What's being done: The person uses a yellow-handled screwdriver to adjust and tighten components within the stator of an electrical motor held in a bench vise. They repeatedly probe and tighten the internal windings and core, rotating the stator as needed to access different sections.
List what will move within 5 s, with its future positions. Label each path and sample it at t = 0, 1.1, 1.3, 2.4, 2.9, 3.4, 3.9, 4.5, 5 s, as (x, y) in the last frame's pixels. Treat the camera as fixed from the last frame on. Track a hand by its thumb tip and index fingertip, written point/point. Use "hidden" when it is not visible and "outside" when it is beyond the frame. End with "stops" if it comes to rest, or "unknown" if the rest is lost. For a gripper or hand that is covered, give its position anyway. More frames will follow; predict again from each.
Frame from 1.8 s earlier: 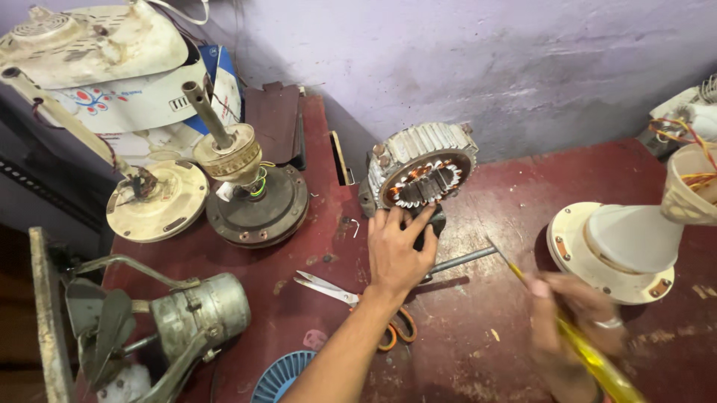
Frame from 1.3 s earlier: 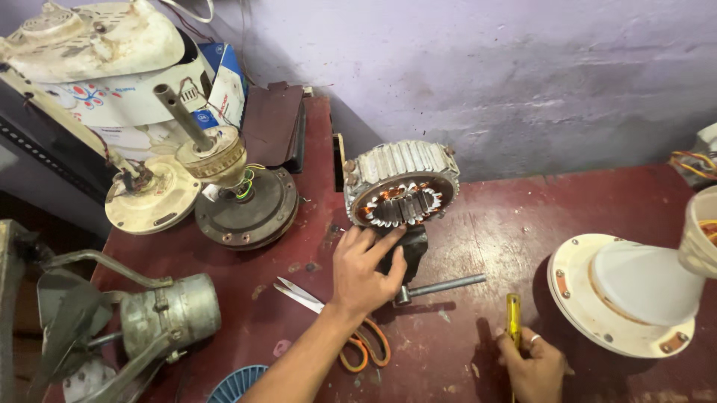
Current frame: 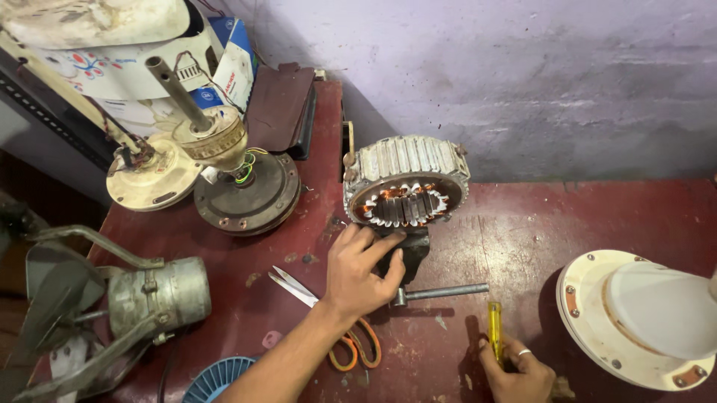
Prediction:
yellow-handled screwdriver: (495, 340) (468, 372) stops
left hand: (399, 253)/(400, 235) (411, 268)/(424, 241) (413, 261)/(429, 231) (410, 246)/(398, 235) (404, 237)/(394, 236) (407, 238)/(389, 236) (403, 237)/(398, 221) stops
right hand: (486, 343)/(500, 328) (439, 266)/(453, 249) (444, 270)/(452, 260) (424, 234)/(425, 219) (432, 266)/(439, 247) (431, 249)/(435, 246) (415, 232)/(424, 224) (435, 268)/(441, 257) (429, 250)/(431, 247)

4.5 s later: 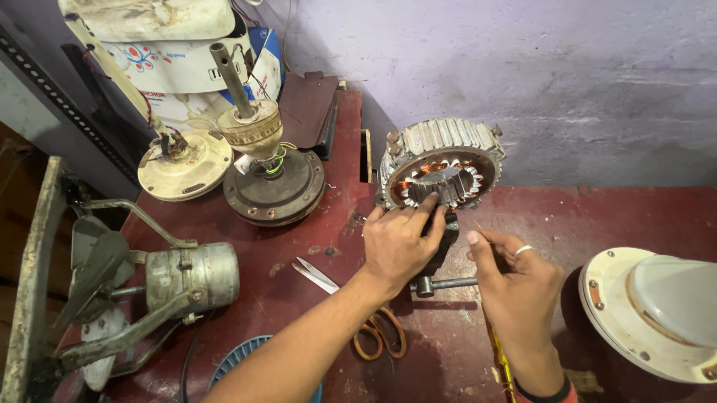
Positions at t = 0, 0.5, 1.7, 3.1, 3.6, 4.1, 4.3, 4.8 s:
left hand: (442, 210)/(434, 196) (445, 213)/(436, 198) (480, 263)/(446, 253) (446, 223)/(447, 214) (474, 252)/(449, 241) (464, 238)/(453, 242) (465, 237)/(449, 245) (475, 246)/(452, 240)
right hand: (474, 238)/(479, 229) (468, 222)/(469, 221) (461, 198)/(466, 209) (463, 201)/(465, 217) (460, 200)/(463, 215) (456, 206)/(467, 221) (470, 210)/(479, 211) (455, 201)/(469, 205)

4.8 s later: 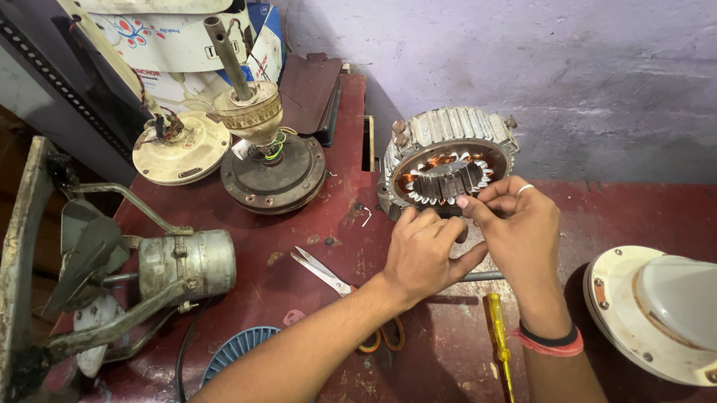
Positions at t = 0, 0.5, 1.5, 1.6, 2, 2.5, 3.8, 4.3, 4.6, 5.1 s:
left hand: (483, 246)/(460, 238) (474, 240)/(466, 233) (485, 254)/(469, 229) (484, 252)/(469, 228) (481, 248)/(467, 227) (472, 232)/(468, 216) (486, 241)/(495, 219) (481, 244)/(499, 229) (482, 251)/(498, 236) (487, 247)/(495, 233)
right hand: (464, 197)/(479, 202) (470, 201)/(475, 198) (461, 190)/(480, 202) (461, 191)/(480, 204) (459, 191)/(481, 202) (540, 173)/(543, 167) (473, 146)/(467, 147) (476, 140)/(470, 143) (473, 142)/(467, 149) (516, 192)/(476, 144)

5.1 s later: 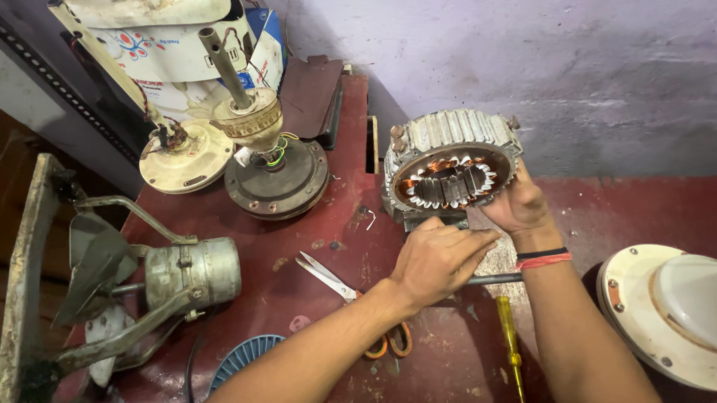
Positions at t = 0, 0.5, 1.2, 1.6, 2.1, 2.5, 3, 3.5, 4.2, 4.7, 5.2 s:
left hand: (490, 250)/(498, 236) (492, 248)/(498, 234) (485, 251)/(498, 237) (491, 256)/(505, 238) (494, 273)/(501, 266) (493, 276)/(500, 270) (482, 279)/(504, 275) (485, 280)/(502, 276) (481, 292)/(511, 283) (500, 329)/(524, 321) (453, 237)/(458, 222)
right hand: (520, 193)/(477, 142) (473, 201)/(465, 152) (463, 203)/(464, 160) (465, 199)/(464, 159) (460, 204)/(463, 160) (453, 212)/(456, 165) (458, 212)/(460, 162) (458, 211)/(456, 162) (453, 213)/(451, 168) (458, 218)/(457, 163) (469, 209)/(475, 160)

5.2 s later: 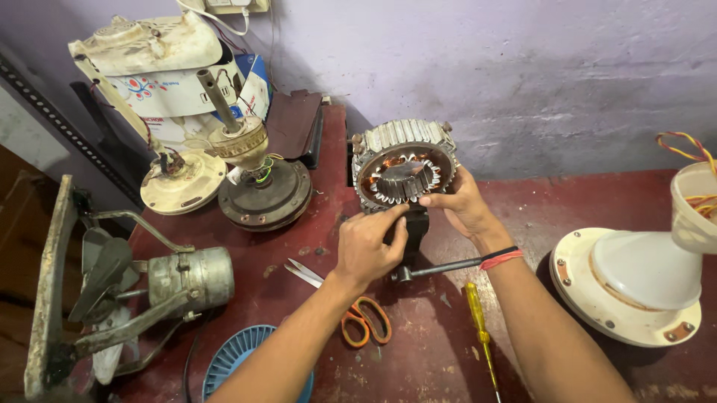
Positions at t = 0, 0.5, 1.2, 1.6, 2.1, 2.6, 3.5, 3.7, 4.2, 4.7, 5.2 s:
left hand: (404, 221)/(406, 208) (400, 218)/(406, 202) (414, 227)/(425, 199) (415, 226)/(427, 195) (413, 226)/(424, 195) (405, 219)/(407, 199) (398, 212)/(398, 193) stops
right hand: (422, 201)/(424, 162) (432, 206)/(446, 164) (444, 270)/(450, 258) (435, 247)/(446, 227) (448, 263)/(452, 254) (431, 200)/(432, 190) (421, 224)/(431, 213) (422, 239)/(429, 234) (414, 217)/(416, 209) (422, 251)/(427, 238) (417, 214)/(421, 203)

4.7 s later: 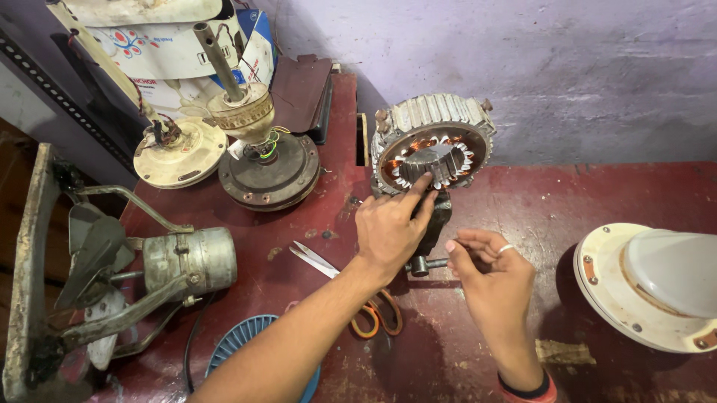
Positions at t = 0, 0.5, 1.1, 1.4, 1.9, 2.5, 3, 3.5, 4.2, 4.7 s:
left hand: (433, 196)/(428, 176) (440, 200)/(427, 177) (432, 192)/(425, 177) (431, 197)/(427, 175) (434, 194)/(425, 173) (436, 192)/(422, 180) (434, 197)/(429, 173) (439, 195)/(427, 171) (452, 217)/(437, 217) (462, 227)/(448, 228)
right hand: (451, 243)/(457, 230) (450, 203)/(455, 192) (451, 206)/(453, 203) (444, 197)/(447, 184) (440, 185)/(449, 175) (449, 203)/(455, 194) (438, 187)/(447, 178) (448, 240)/(451, 234) (452, 184)/(452, 188) (452, 181)/(454, 194)

